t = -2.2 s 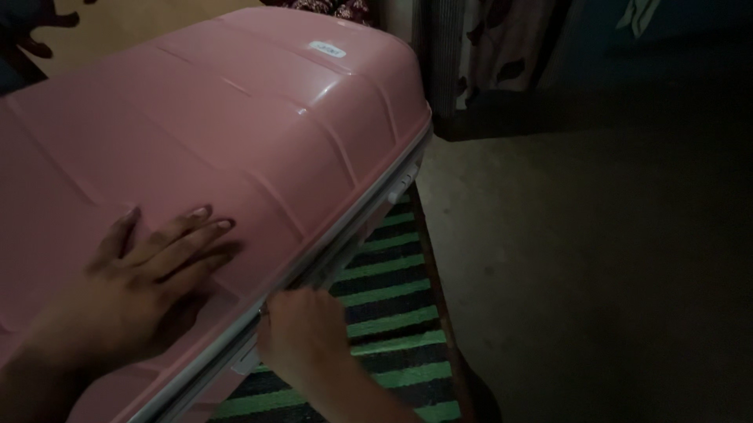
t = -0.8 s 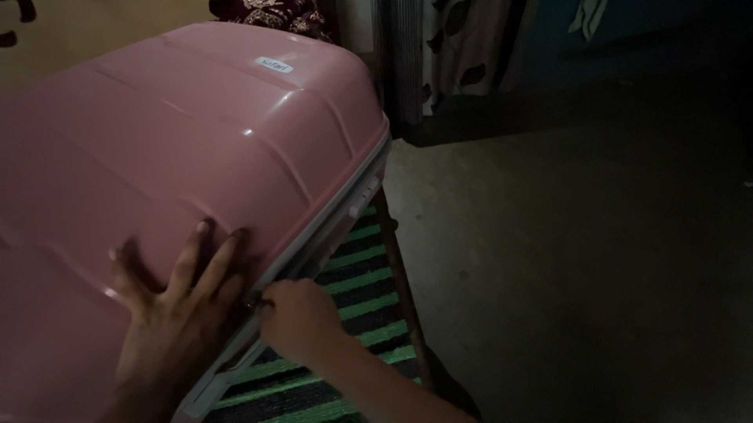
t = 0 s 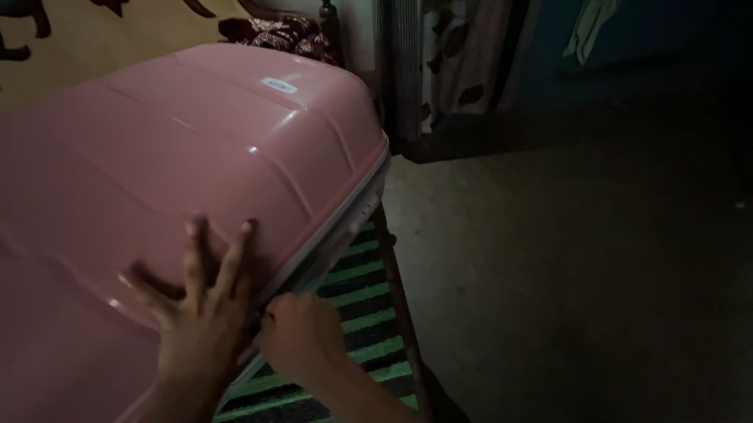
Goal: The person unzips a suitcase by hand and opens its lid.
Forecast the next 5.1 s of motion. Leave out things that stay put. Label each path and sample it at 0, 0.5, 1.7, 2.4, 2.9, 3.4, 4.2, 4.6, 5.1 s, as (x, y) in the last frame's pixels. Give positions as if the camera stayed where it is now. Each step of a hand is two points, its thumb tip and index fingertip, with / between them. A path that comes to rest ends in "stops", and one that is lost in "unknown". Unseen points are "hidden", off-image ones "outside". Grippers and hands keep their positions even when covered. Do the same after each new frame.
pink hard-shell suitcase: (174, 209) (174, 207) (200, 196) (240, 178) (256, 171) (268, 169) (306, 195) (321, 193) (333, 180)
left hand: (258, 318)/(246, 257) (247, 311)/(252, 264) (288, 299)/(297, 209) (287, 241)/(312, 191) (313, 247)/(323, 186) (345, 268)/(335, 193) (393, 260)/(407, 199) (414, 264)/(432, 191) (397, 262)/(411, 195)
right hand: (266, 326)/(280, 337) (304, 304)/(310, 300) (342, 260)/(350, 266) (340, 255)/(350, 269) (378, 216)/(385, 231) (391, 230)/(397, 243) (434, 288)/(437, 290) (419, 280)/(421, 274) (433, 266)/(436, 268)

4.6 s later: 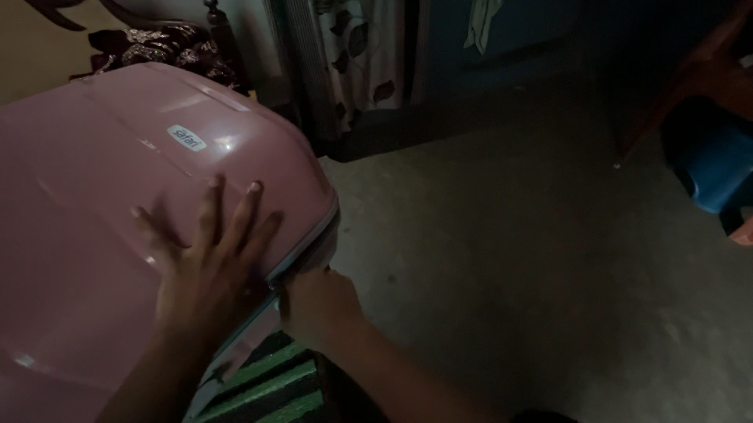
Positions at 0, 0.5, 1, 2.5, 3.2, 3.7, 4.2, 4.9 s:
pink hard-shell suitcase: (141, 229) (156, 213) (181, 201) (170, 205) (171, 189) (179, 178) (194, 184) (173, 165)
left hand: (274, 288)/(278, 209) (252, 290)/(256, 216) (252, 267)/(236, 208) (230, 294)/(252, 224) (273, 204)/(262, 139) (266, 200)/(261, 140) (271, 186)/(267, 125) (272, 156)/(263, 120)
right hand: (286, 303)/(291, 294) (302, 285)/(307, 286) (311, 271)/(318, 284) (322, 241)/(335, 258) (327, 243)/(334, 251) (314, 204)/(335, 220) (318, 223)/(342, 235) (316, 176)/(331, 192)

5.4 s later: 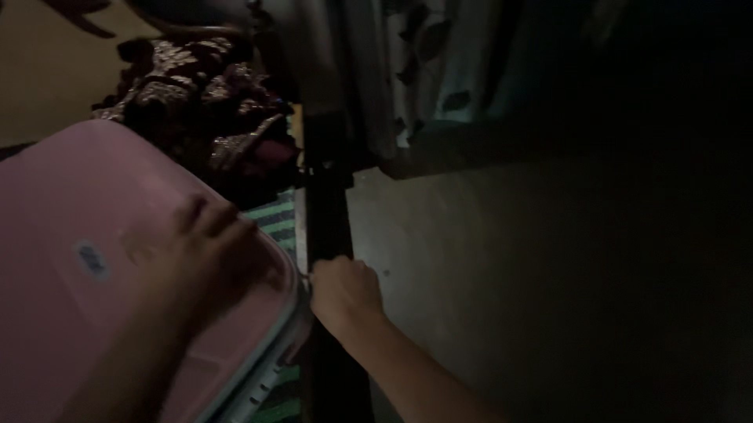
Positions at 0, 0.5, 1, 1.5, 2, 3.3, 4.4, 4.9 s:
pink hard-shell suitcase: (124, 288) (84, 239) (79, 218) (121, 231) (124, 222) (121, 214) (95, 220) (84, 225)
left hand: (265, 284)/(249, 222) (247, 250)/(230, 196) (224, 242)/(215, 222) (214, 207)/(204, 205) (218, 216)/(207, 217) (207, 187)/(192, 179) (154, 170)/(136, 156) (138, 160)/(129, 165)
right hand: (325, 292)/(330, 301) (303, 255)/(310, 258) (288, 239)/(295, 237) (300, 254)/(311, 252) (294, 244)/(296, 240) (261, 220)/(260, 218) (227, 200)/(227, 199) (211, 197)/(214, 202)

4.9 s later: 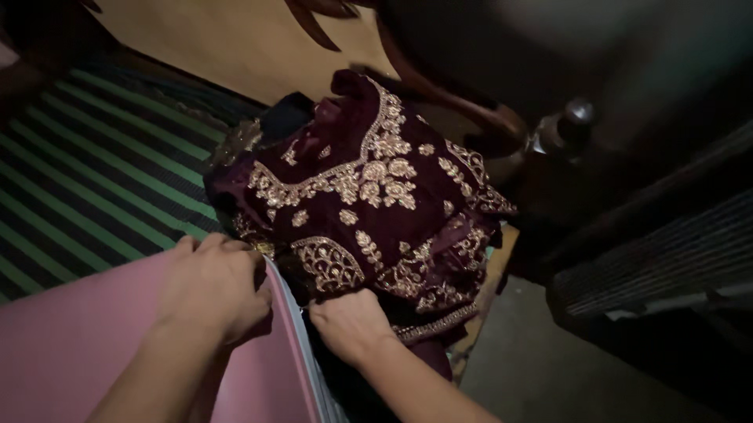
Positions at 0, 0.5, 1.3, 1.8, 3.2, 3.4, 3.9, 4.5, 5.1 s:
pink hard-shell suitcase: (159, 350) (143, 334) (169, 303) (227, 294) (152, 328) (159, 323) (177, 311) (172, 318) (135, 295)
left hand: (262, 292)/(250, 270) (247, 268)/(234, 266) (232, 239)/(239, 245) (273, 254)/(264, 253) (246, 243)/(238, 240) (247, 244)/(237, 241) (238, 256)/(228, 255) (239, 253)/(227, 255) (221, 239)/(209, 232)
right hand: (323, 318)/(322, 319) (305, 295)/(303, 282) (278, 254)/(287, 250) (281, 240)/(287, 233) (275, 236)/(279, 225) (255, 235)/(256, 228) (258, 244)/(258, 240) (263, 239)/(258, 239) (189, 218)/(213, 219)

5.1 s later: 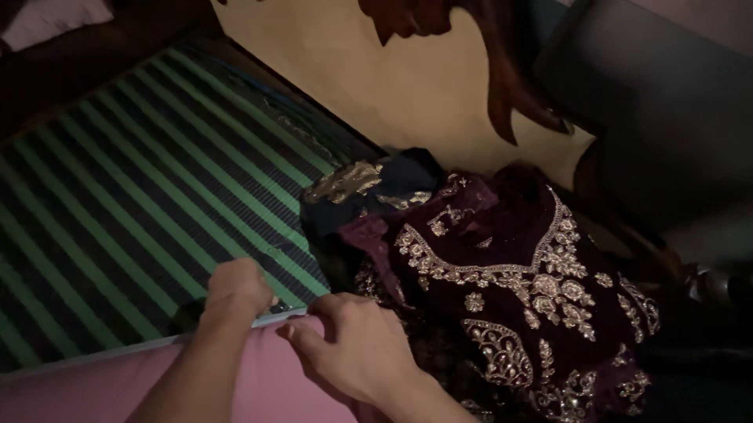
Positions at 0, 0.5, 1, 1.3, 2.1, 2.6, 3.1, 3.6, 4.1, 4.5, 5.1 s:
pink hard-shell suitcase: (194, 382) outside outside outside outside (179, 410) outside outside outside outside outside
left hand: (274, 299)/(259, 286) (271, 289)/(277, 284) (287, 361)/(286, 327) (279, 399)/(260, 338) (255, 362)/(242, 306) (202, 282)/(189, 241) (207, 342)/(187, 285) outside outside outside outside
right hand: (300, 327)/(310, 316) (297, 315)/(315, 317) (329, 405)/(338, 350) outside outside/(318, 385) (252, 398)/(259, 304) outside outside outside outside outside

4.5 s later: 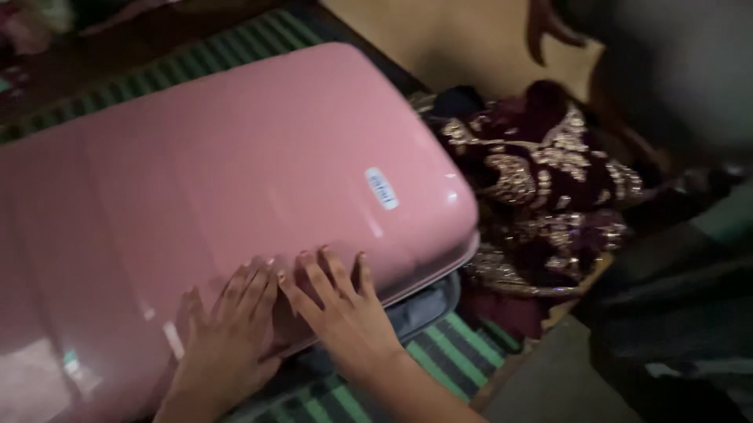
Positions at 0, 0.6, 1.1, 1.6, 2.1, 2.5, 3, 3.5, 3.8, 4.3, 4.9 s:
pink hard-shell suitcase: (218, 217) (172, 266) (170, 276) (173, 273) (197, 269) (206, 266) (205, 281) (200, 271) (187, 291) (148, 246) (183, 193)
left hand: (283, 348)/(274, 271) (171, 405)/(222, 334) (175, 419)/(207, 359) outside/(218, 379) outside outside/(226, 404) (264, 411)/(264, 408) (247, 373)/(243, 367) (201, 340)/(222, 345) (130, 236)/(174, 250) (131, 144)/(177, 177)
right hand: (322, 322)/(286, 271) outside/(221, 395) (271, 370)/(283, 352) (296, 348)/(293, 345) (275, 371)/(277, 373) (264, 363)/(263, 366) (256, 348)/(259, 358) (253, 339)/(254, 340) (228, 339)/(237, 347) (186, 252)/(171, 253) (206, 148)/(185, 156)

